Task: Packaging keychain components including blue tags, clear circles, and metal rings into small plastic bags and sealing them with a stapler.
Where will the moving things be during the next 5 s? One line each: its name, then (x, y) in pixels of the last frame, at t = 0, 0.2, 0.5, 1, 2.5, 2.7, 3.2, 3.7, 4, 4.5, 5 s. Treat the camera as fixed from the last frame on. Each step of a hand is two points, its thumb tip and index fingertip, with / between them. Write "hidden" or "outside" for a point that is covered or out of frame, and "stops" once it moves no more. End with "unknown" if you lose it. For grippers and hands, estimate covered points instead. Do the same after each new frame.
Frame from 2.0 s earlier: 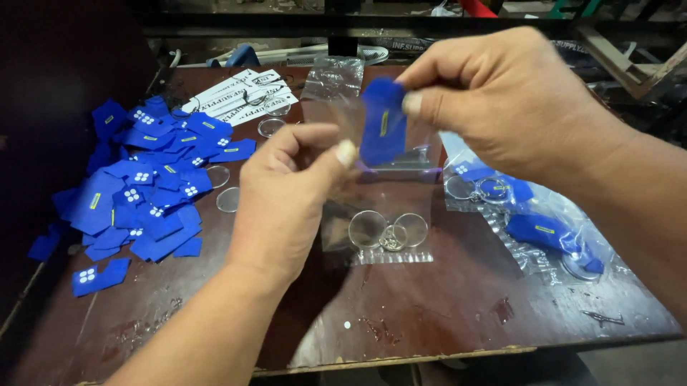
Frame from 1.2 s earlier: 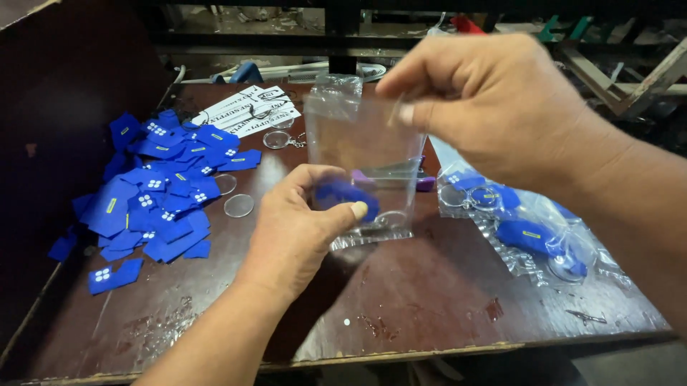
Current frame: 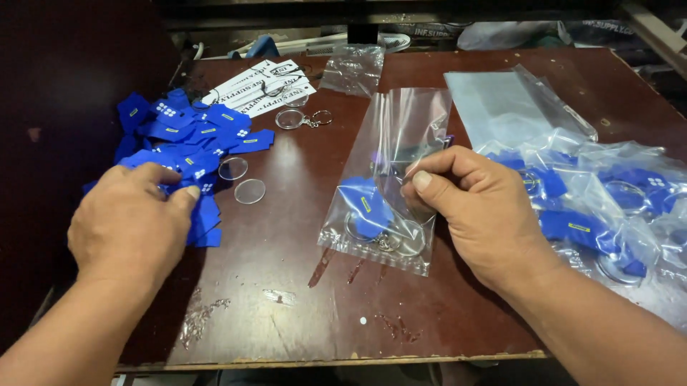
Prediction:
clear plastic bag with keyring parts: (386, 182) (388, 181) (388, 182) (389, 183) (393, 186) (400, 179) (400, 178) (391, 187) (392, 194) (391, 199) (390, 202)
blue tag with yellow label: (365, 206) (364, 206) (366, 207) (366, 207) (368, 212) (369, 208) (371, 215) (372, 225) (369, 234) (369, 238) (369, 240)
blue tag with four white dots: hidden hidden hidden hidden (354, 153) (355, 128) (384, 146) (394, 150) (425, 138) (451, 100) (458, 101)
left hand: (194, 191)/(179, 183) (178, 192)/(163, 187) (178, 191)/(159, 189) (170, 180)/(162, 181) (335, 172)/(343, 169) (340, 147)/(349, 147) (368, 157)/(368, 163) (376, 141)/(372, 152) (357, 150)/(364, 153) (354, 163)/(365, 161) (354, 162)/(367, 159)
right hand: (415, 178)/(409, 177) (415, 180)/(408, 176) (416, 181)/(410, 177) (416, 182)/(410, 179) (410, 194)/(405, 188) (416, 192)/(411, 180) (421, 184)/(412, 175) (417, 170)/(408, 162) (436, 150)/(436, 146) (466, 89)/(471, 83) (473, 98)/(474, 97)

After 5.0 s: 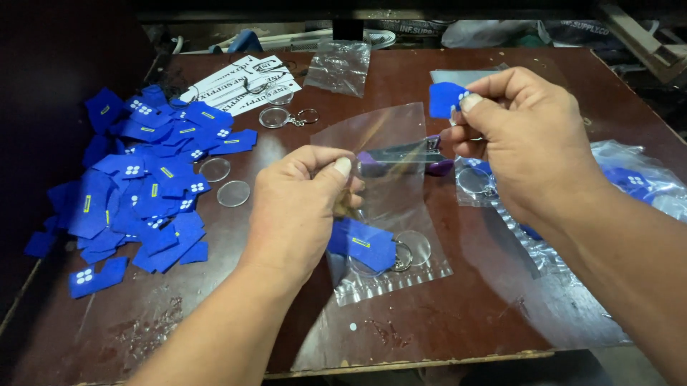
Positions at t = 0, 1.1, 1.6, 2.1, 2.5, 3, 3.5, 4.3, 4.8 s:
blue tag with four white dots: (449, 101) (415, 65) (397, 113) (404, 95) (393, 120) (416, 86) (396, 144) (424, 78) (412, 129)
left hand: (344, 164)/(357, 161) (358, 161)/(357, 174) (362, 168)/(353, 175) (365, 176)/(354, 180) (370, 181)/(353, 181) (371, 184)/(347, 186) (367, 178)/(349, 180) (359, 168)/(356, 183) (358, 167)/(356, 173)
right hand: (464, 99)/(465, 98) (430, 65)/(437, 66) (415, 105)/(406, 114) (423, 82)/(419, 103) (410, 109)/(406, 121) (435, 70)/(436, 83) (411, 134)/(408, 154) (443, 74)/(439, 79) (426, 116)/(420, 131)

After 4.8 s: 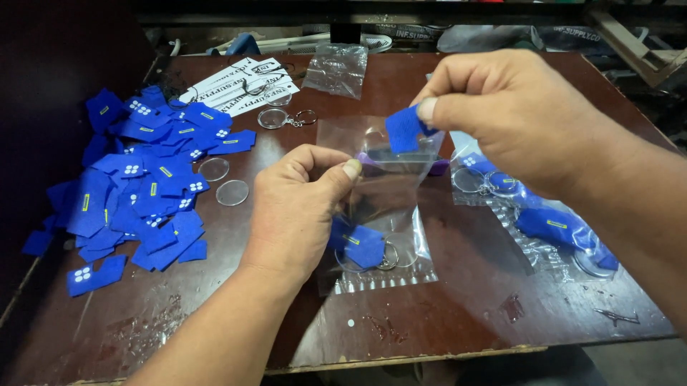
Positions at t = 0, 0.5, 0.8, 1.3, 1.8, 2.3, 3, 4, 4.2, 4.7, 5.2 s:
clear plastic bag with keyring parts: (380, 206) (379, 208) (381, 209) (380, 211) (377, 211) (378, 210) (379, 213) (375, 208) (373, 205) (374, 204) (377, 181)
blue tag with yellow label: (354, 241) (354, 242) (354, 245) (354, 248) (353, 248) (353, 249) (352, 251) (353, 246) (353, 244) (352, 241) (354, 224)
blue tag with four white dots: (409, 127) (397, 117) (412, 90) (401, 121) (399, 137) (415, 144) (423, 132) (415, 129) (402, 130) (400, 136) (417, 111)
left hand: (356, 165)/(354, 171) (355, 167)/(357, 180) (358, 169)/(361, 187) (361, 170)/(363, 184) (361, 170)/(361, 178) (362, 171)/(362, 173) (349, 160)/(355, 171) (339, 150)/(347, 164) (337, 147)/(344, 164) (338, 144)/(344, 161) (347, 164)/(350, 169)
right hand: (422, 114)/(417, 129) (416, 102)/(413, 124) (433, 75)/(419, 73) (417, 101)/(395, 108) (410, 116)/(390, 117) (403, 138)/(388, 144) (420, 121)/(382, 116) (414, 117)/(388, 112) (416, 124)/(388, 113) (402, 129)/(389, 139) (416, 104)/(419, 110)

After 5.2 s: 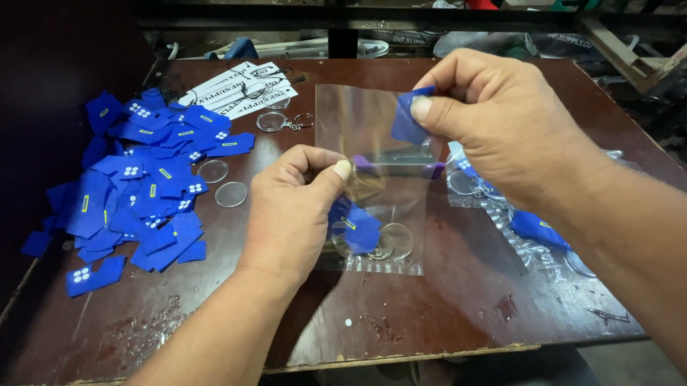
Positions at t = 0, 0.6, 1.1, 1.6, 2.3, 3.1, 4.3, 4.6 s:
clear plastic bag with keyring parts: (374, 182) (369, 188) (368, 193) (375, 198) (376, 198) (376, 201) (372, 197) (370, 198)
blue tag with yellow label: (351, 225) (349, 229) (348, 233) stops
blue tag with four white dots: (412, 115) (416, 117) (426, 119) (426, 86) (417, 78) (392, 114) (364, 136) (365, 136)
left hand: (344, 166)/(347, 171) (348, 161)/(352, 172) (348, 159)/(349, 168) (352, 166)/(355, 178) (358, 170)/(348, 180) (353, 170)/(356, 179) stops
right hand: (411, 108)/(414, 114) (414, 111)/(418, 111) (413, 112)/(427, 115) (425, 67)/(433, 72) (424, 87)/(439, 76) (405, 101)/(401, 113) (389, 135)/(367, 125) (390, 135)/(369, 132)

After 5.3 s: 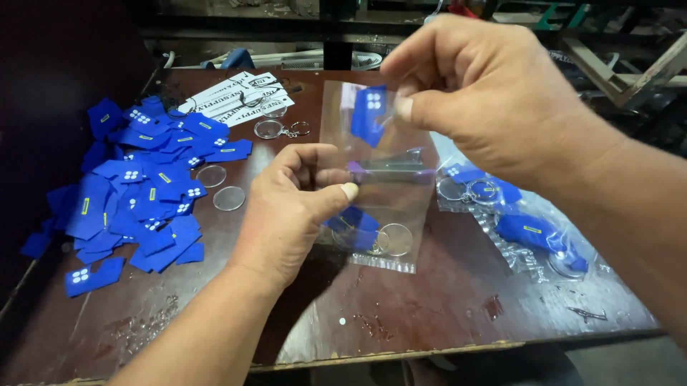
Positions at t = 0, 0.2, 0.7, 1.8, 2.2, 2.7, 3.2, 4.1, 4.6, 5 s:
clear plastic bag with keyring parts: (376, 178) (377, 186) (375, 191) (360, 159) (369, 174) (374, 170) (371, 170) (372, 178) (372, 177) (365, 203)
blue tag with yellow label: (349, 225) (351, 226) (348, 227) (349, 207) (354, 224) (362, 214) (362, 220) stops
blue tag with four white dots: (370, 114) (362, 135) (355, 146) (341, 184) (346, 197) (357, 189) (353, 196) stops
left hand: (351, 189)/(337, 157) (354, 188)/(343, 159) (356, 163)/(348, 170) (335, 153)/(345, 159) (349, 179)/(351, 187) (347, 163)/(353, 174) (337, 169)/(344, 177) (341, 179)/(341, 178) (343, 177)/(343, 174) (348, 178)/(345, 176)
right hand: (393, 104)/(382, 81) (396, 125)/(373, 105) (384, 120)/(383, 139) (398, 166)/(398, 169) (389, 189)/(389, 194) (394, 188)/(389, 155) (403, 190)/(391, 159) (400, 200)/(393, 163) (396, 201)/(395, 152) (395, 206)/(378, 165)

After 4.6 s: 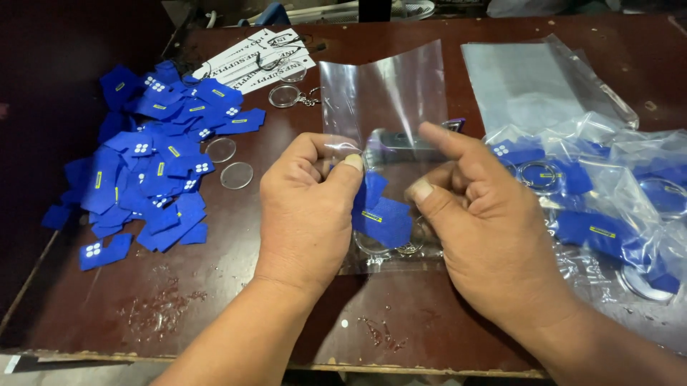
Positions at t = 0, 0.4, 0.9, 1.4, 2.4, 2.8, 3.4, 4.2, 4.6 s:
clear plastic bag with keyring parts: (389, 161) (377, 192) (373, 192) (376, 198) (398, 224) (397, 224) (395, 237) (393, 221) (394, 217)
blue tag with yellow label: (375, 218) (373, 218) (371, 218) (376, 225) (383, 241) (384, 242) (383, 250) (382, 232) (383, 230)
blue tag with four white dots: (368, 189) (364, 186) (353, 188) (358, 193) (387, 206) (386, 209) (385, 220) (386, 203) (385, 194)
left hand: (354, 159)/(354, 156) (360, 161)/(357, 158) (345, 136)/(350, 172) (333, 109)/(316, 187) (382, 183)/(376, 192) (382, 189)/(379, 191) (373, 202)/(383, 207) (378, 181)/(380, 184) (373, 180)/(386, 170)
right hand: (416, 192)/(420, 130) (413, 198)/(394, 147) (407, 197)/(391, 158) (424, 205)/(386, 168) (397, 154)/(400, 175) (395, 139)/(405, 162) (404, 128)/(405, 137) (423, 143)/(406, 132) (410, 169)/(406, 166)

